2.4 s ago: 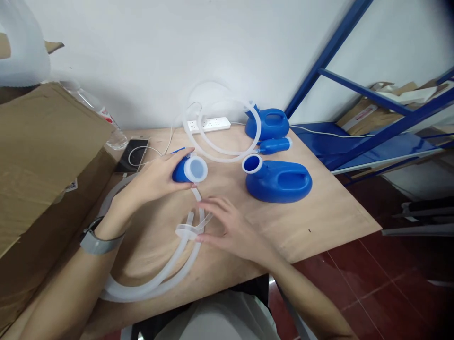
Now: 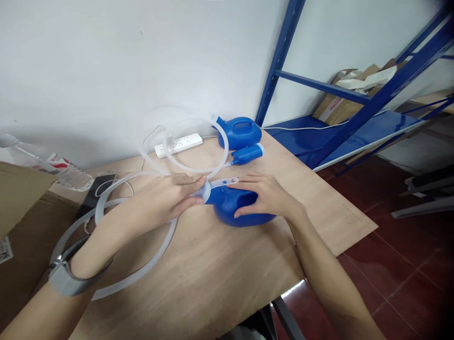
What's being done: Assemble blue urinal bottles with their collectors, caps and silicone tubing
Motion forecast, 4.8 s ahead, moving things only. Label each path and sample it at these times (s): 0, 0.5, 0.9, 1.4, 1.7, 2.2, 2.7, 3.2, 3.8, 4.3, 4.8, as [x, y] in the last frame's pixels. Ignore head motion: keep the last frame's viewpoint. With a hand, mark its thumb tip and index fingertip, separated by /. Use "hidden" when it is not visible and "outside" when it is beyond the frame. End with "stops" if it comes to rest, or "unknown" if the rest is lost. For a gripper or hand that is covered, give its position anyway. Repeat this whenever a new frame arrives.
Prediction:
silicone tube with cap: [152, 244] [127, 201] [121, 207] [112, 214] [122, 208] [124, 206] [123, 209] [118, 211] [119, 210] [124, 204] [123, 205]
left hand: [204, 201]/[210, 179] [208, 211]/[211, 180] [216, 209]/[208, 183] [215, 202]/[224, 189] [217, 205]/[222, 190] [219, 204]/[222, 185] [219, 208]/[223, 190] [216, 212]/[225, 196] [215, 207]/[225, 190] [219, 207]/[224, 193] [220, 206]/[225, 193]
right hand: [232, 216]/[224, 187] [235, 218]/[226, 190] [233, 217]/[225, 186] [233, 217]/[225, 187] [234, 217]/[224, 191] [235, 216]/[227, 194] [237, 217]/[227, 199] stops

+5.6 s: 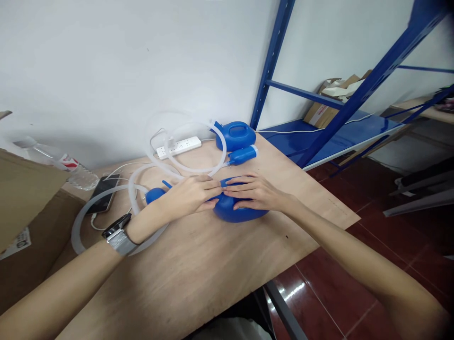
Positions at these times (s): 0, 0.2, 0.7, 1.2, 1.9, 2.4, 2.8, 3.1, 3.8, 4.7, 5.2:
blue urinal bottle: [239, 200] [240, 201] [243, 196] [257, 180] [275, 143] stops
small blue collector: [157, 195] [157, 195] [157, 195] [157, 195] [167, 197] [187, 230] [183, 244] [189, 237] [238, 212] [280, 182] [291, 170]
silicone tube with cap: [133, 195] [132, 197] [119, 214] [123, 196] [131, 215] [127, 230] [149, 263] [145, 263] [215, 247] [268, 206] [282, 203]
left hand: [221, 202]/[221, 196] [220, 202]/[220, 196] [188, 236]/[190, 227] [159, 232]/[157, 211] [168, 236]/[173, 221] [163, 276]/[178, 259] [220, 296]/[231, 275] [150, 316]/[157, 294] [194, 279]/[182, 241] [259, 216]/[240, 196] [233, 147]/[229, 138]
right hand: [233, 207]/[221, 195] [233, 206]/[222, 195] [237, 201]/[227, 186] [251, 179]/[244, 169] [183, 210]/[175, 194] [209, 243]/[202, 226] [221, 273]/[196, 261] [220, 268]/[203, 246] [259, 222]/[255, 205] [276, 222]/[275, 201] [283, 207]/[277, 195]

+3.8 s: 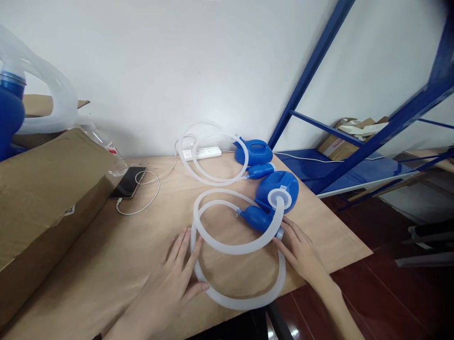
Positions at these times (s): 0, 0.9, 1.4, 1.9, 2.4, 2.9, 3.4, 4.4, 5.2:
small blue collector: [258, 220] [298, 201] [311, 193] stops
silicone tube with cap: [236, 248] [287, 221] [305, 221] stops
blue urinal bottle: [254, 152] [254, 152] [254, 152] [254, 153] [248, 156] [221, 174] [229, 200] [231, 216] [228, 215]
small blue collector: [260, 171] [260, 171] [260, 171] [260, 171] [258, 173] [234, 201] [218, 247] [201, 270] [201, 270]
silicone tube with cap: [213, 154] [213, 154] [213, 154] [206, 151] [195, 158] [149, 179] [142, 195] [122, 198] [119, 201]
translucent lid with ring: [274, 167] [274, 167] [274, 167] [274, 167] [272, 171] [251, 198] [240, 247] [224, 272] [224, 272]
left hand: [207, 279]/[203, 237] [272, 231]/[255, 208] [256, 161]/[253, 153] [247, 142]/[238, 130] [240, 143]/[235, 139] [201, 165]/[201, 157] [203, 200]/[198, 184] [202, 213]/[195, 196] [199, 209]/[199, 190]
right hand: [275, 236]/[272, 218] [289, 240]/[289, 219] [296, 227]/[290, 214] [294, 228]/[287, 220] [294, 227]/[287, 219] [295, 227]/[290, 223] [257, 235]/[253, 223] [201, 213]/[216, 204] [197, 205]/[193, 193]

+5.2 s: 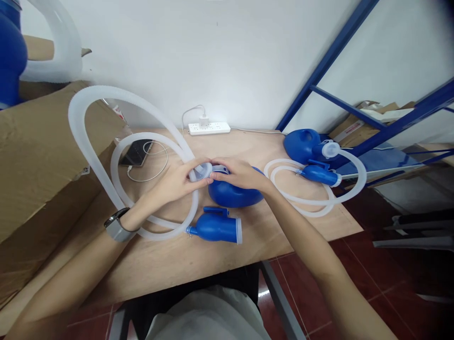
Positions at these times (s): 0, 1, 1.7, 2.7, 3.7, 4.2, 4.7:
silicone tube with cap: [135, 164] [121, 159] [151, 175] [166, 181] stops
left hand: [213, 178]/[212, 161] [194, 143]/[189, 133] [196, 158]/[201, 150] [209, 177]/[194, 181] [207, 179]/[198, 187] [208, 174]/[197, 186] [201, 167]/[199, 165]
right hand: [209, 175]/[205, 164] [208, 188]/[207, 169] [208, 186]/[209, 168] [206, 188]/[202, 169] stops

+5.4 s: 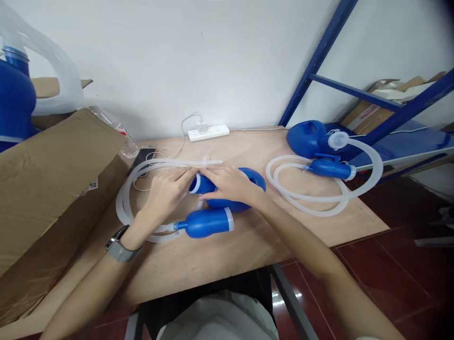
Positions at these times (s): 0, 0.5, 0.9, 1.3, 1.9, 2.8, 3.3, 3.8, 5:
small blue collector: [208, 222] [214, 226] [213, 233] [206, 235] [195, 220] [154, 239] [192, 236] [203, 249] [174, 220]
translucent lid with ring: [230, 219] [232, 225] [232, 231] [250, 229] [232, 220] [242, 228] [229, 224] [245, 225] [219, 215]
left hand: [187, 176]/[196, 170] [220, 232]/[216, 208] [212, 235]/[218, 214] [211, 240]/[209, 208] [203, 225]/[195, 198] [174, 239]/[158, 216] [198, 238]/[189, 216] [212, 255]/[205, 226] [182, 221]/[174, 196]
right hand: [198, 195]/[195, 170] [222, 237]/[224, 219] [217, 233]/[222, 229] [247, 217]/[250, 216] [223, 226]/[222, 212] [230, 222]/[230, 227] [225, 229]/[219, 215] [209, 263]/[221, 265] [213, 223]/[215, 222]

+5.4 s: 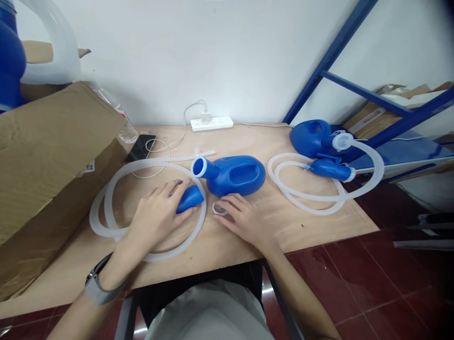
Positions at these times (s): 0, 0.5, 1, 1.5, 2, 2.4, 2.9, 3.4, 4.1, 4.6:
translucent lid with ring: [223, 209] [238, 217] stops
left hand: [192, 200]/[188, 179] [206, 174]/[199, 180] [207, 179]/[197, 183] [207, 180]/[197, 183] [204, 184]/[202, 184] [197, 176]/[199, 165] [198, 169]/[202, 168] [196, 168]/[197, 170] [188, 173]/[191, 176] [191, 175]/[184, 191]
right hand: [217, 212]/[214, 203] [197, 185]/[195, 153] [196, 183]/[202, 167] [198, 187]/[202, 168] [197, 189]/[202, 171] [196, 190]/[199, 169] [195, 192]/[199, 170] stops

